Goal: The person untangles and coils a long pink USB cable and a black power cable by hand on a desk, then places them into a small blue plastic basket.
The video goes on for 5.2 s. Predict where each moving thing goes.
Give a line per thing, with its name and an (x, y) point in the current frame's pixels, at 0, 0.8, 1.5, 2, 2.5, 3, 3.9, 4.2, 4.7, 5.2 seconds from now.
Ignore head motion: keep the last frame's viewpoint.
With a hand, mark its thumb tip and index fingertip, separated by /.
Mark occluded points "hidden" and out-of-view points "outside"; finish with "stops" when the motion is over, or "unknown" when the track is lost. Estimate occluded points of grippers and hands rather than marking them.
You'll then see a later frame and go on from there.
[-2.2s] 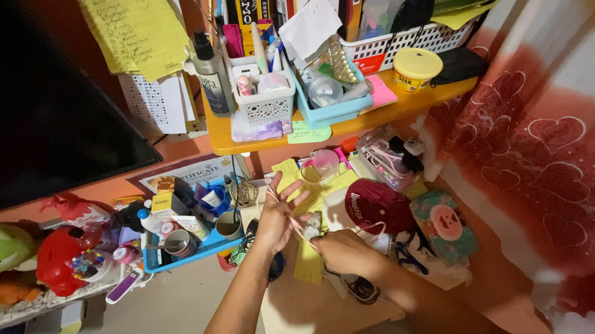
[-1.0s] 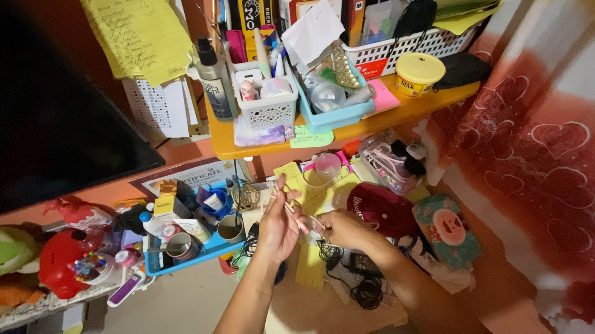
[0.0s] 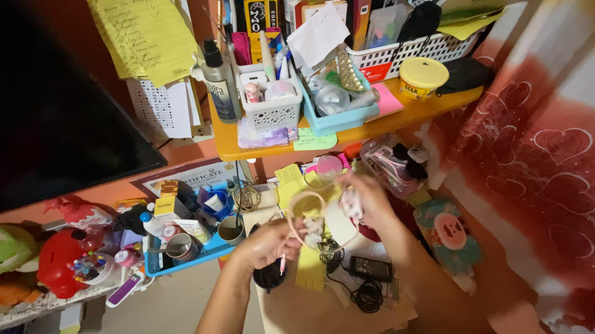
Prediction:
pink USB cable with charger plug: (311, 215) (312, 186) (309, 195) (302, 201) (281, 192) (305, 227) (290, 199) (300, 206) (302, 232) (296, 193)
left hand: (300, 219)/(301, 234) (313, 184)/(319, 192) (302, 210)/(298, 209) (290, 186)/(306, 181) (294, 192)/(281, 156) (316, 237)/(325, 241) (302, 192)/(302, 189) (305, 207)/(299, 213) (295, 203)/(300, 234) (286, 185)/(291, 188)
right hand: (345, 182)/(334, 186) (325, 226)/(322, 220) (330, 184)/(329, 184) (330, 188)/(330, 191) (319, 214)/(317, 217) (319, 224)/(318, 219) (314, 232)/(315, 230) (326, 223)/(321, 215) (297, 237)/(283, 211) (304, 179)/(302, 192)

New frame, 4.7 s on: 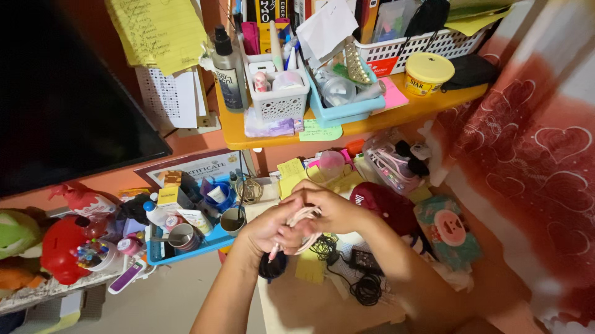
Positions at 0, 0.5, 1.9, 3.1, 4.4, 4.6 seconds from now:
pink USB cable with charger plug: (303, 225) (298, 187) (288, 202) (283, 208) (290, 180) (271, 195)
left hand: (297, 196)/(302, 227) (288, 178)/(293, 182) (267, 190)/(275, 193) (275, 200)/(272, 199) (281, 207)/(264, 189) (271, 205)/(264, 184)
right hand: (298, 230)/(285, 204) (306, 173)/(303, 186) (297, 187)/(294, 184) (285, 197)/(285, 203) (305, 170)/(299, 169) (280, 177)/(277, 174)

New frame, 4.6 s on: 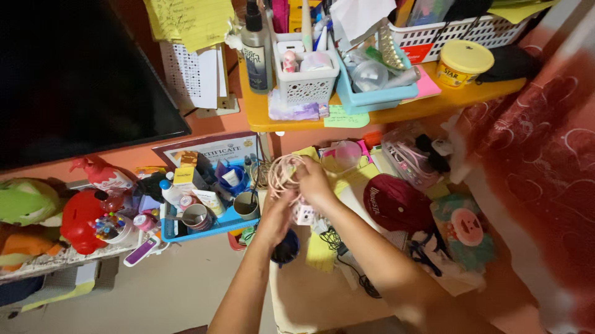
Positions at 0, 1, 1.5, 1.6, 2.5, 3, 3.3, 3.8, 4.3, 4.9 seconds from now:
pink USB cable with charger plug: (287, 180) (277, 177) (272, 170) (271, 170) (281, 177) (280, 177) (283, 179) stops
left hand: (289, 190)/(281, 168) (266, 160)/(267, 161) (256, 163)/(260, 158) (261, 170)/(263, 164) (273, 190)/(275, 186) (272, 195)/(275, 191) (272, 196)/(273, 191) (273, 199)/(277, 196) (266, 198)/(268, 194) (265, 196)/(267, 197)
right hand: (298, 163)/(294, 160) (286, 200)/(273, 176) (292, 160)/(286, 164) (288, 164)/(283, 168) (289, 177)/(291, 172) (291, 177)/(297, 175) (291, 191)/(294, 180) (298, 201)/(295, 180) (299, 196)/(298, 175) (300, 191)/(304, 183)

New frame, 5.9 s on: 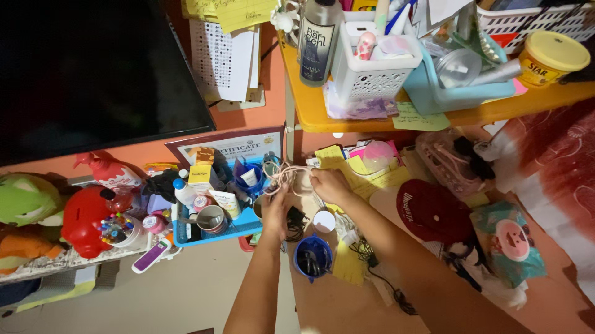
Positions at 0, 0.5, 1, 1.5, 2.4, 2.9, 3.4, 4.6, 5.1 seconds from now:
pink USB cable with charger plug: (293, 180) (288, 174) (294, 169) (295, 164) (300, 166) (297, 167) (301, 176) (266, 172) (283, 182)
left hand: (285, 187)/(278, 181) (281, 188)/(261, 190) (283, 179)/(285, 184) (276, 171)/(279, 171) (294, 178)/(286, 166) (281, 173)/(288, 173) (274, 171)/(294, 181) (178, 168)/(195, 174) (264, 189)/(249, 169)
right hand: (312, 178)/(314, 180) (313, 170)/(317, 178) (318, 162)/(316, 170) (323, 158)/(315, 169) (311, 171)/(307, 164) (313, 171)/(308, 160) (307, 183)/(300, 176) (334, 181)/(324, 173) (297, 174)/(290, 180)

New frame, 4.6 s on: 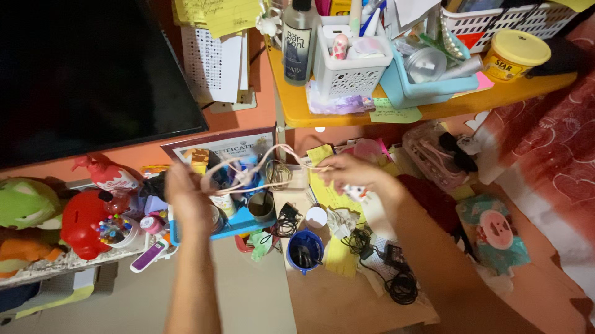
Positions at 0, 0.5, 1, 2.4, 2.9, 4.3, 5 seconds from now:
pink USB cable with charger plug: (260, 169) (276, 178) (251, 187) (176, 225) (162, 235) (123, 218) (111, 212)
left hand: (175, 166)/(191, 172) (258, 184)/(243, 167) (237, 186)/(242, 201) (145, 247)/(157, 254) (143, 243)/(156, 257) outside/(26, 286) (45, 255)/(72, 260)
right hand: (327, 176)/(317, 169) (290, 170)/(283, 175) (254, 182)/(246, 180) (196, 202)/(193, 205) (179, 218)/(179, 225) (214, 173)/(211, 175) (165, 186)/(163, 183)

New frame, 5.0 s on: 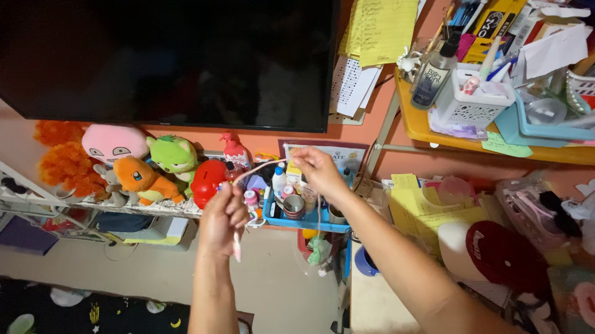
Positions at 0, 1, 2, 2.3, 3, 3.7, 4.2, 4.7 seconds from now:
pink USB cable with charger plug: (260, 169) (266, 208) (254, 180) (261, 198) (242, 195) (246, 192) (255, 208) (246, 187)
left hand: (224, 183)/(237, 191) (262, 201)/(268, 186) (262, 178)/(256, 152) (266, 198)/(267, 214) (241, 185)/(247, 172) (223, 183)/(235, 183) (264, 208)/(266, 218) (220, 177)/(232, 178)
right hand: (292, 163)/(290, 160) (276, 218)/(277, 207) (276, 208)/(277, 208) (275, 206)/(276, 201) (274, 228)/(267, 224) (277, 202)/(275, 209) (277, 216)/(274, 214) (281, 202)/(285, 209)

